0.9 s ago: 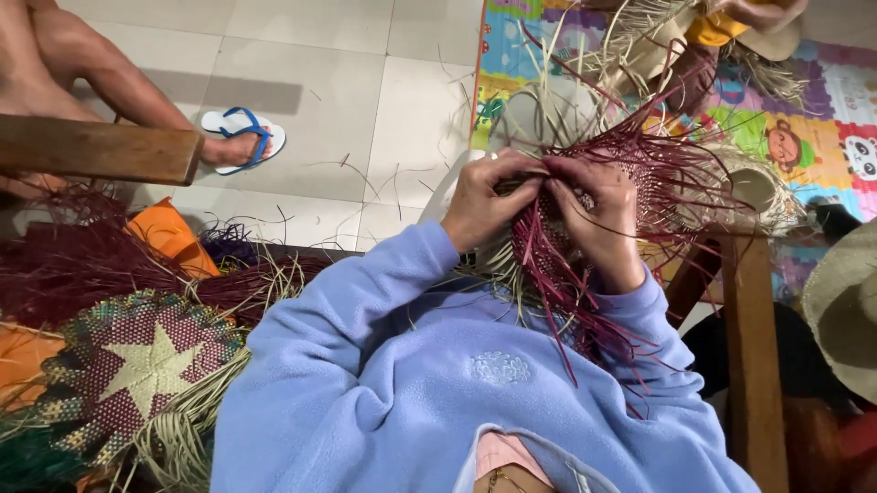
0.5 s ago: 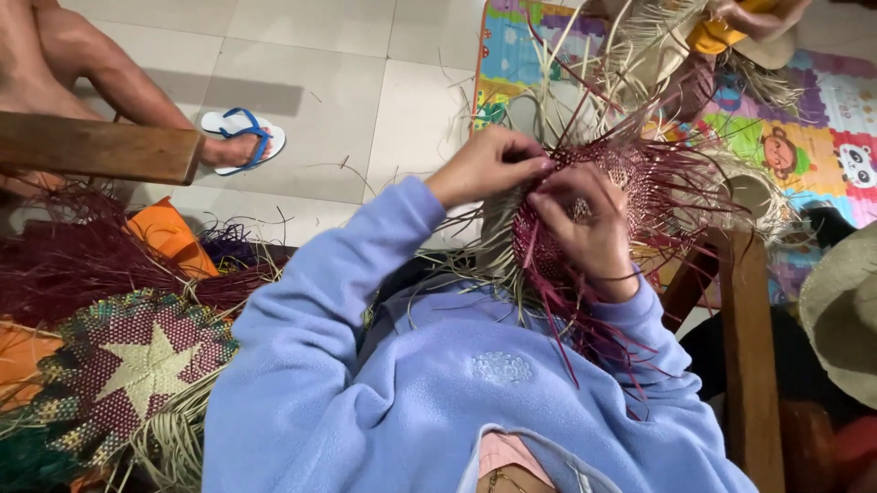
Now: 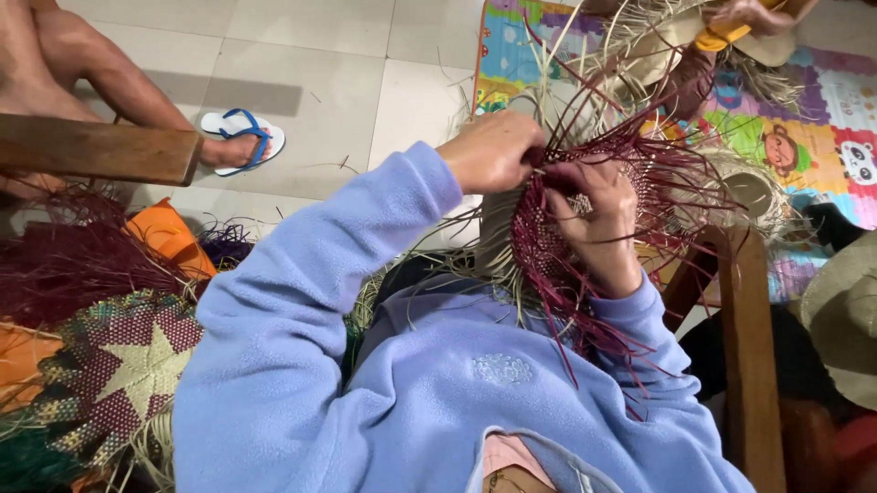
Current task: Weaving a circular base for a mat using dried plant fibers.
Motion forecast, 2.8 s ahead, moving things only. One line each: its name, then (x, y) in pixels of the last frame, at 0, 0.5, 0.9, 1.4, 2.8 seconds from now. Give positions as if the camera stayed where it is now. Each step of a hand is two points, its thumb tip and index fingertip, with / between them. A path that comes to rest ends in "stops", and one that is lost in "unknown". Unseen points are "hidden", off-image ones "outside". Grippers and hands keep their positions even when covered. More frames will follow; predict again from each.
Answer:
right hand: (549, 190)/(551, 172) (544, 172)/(548, 163) (537, 196)/(533, 188) (537, 170)/(526, 165) (539, 174)/(549, 158)

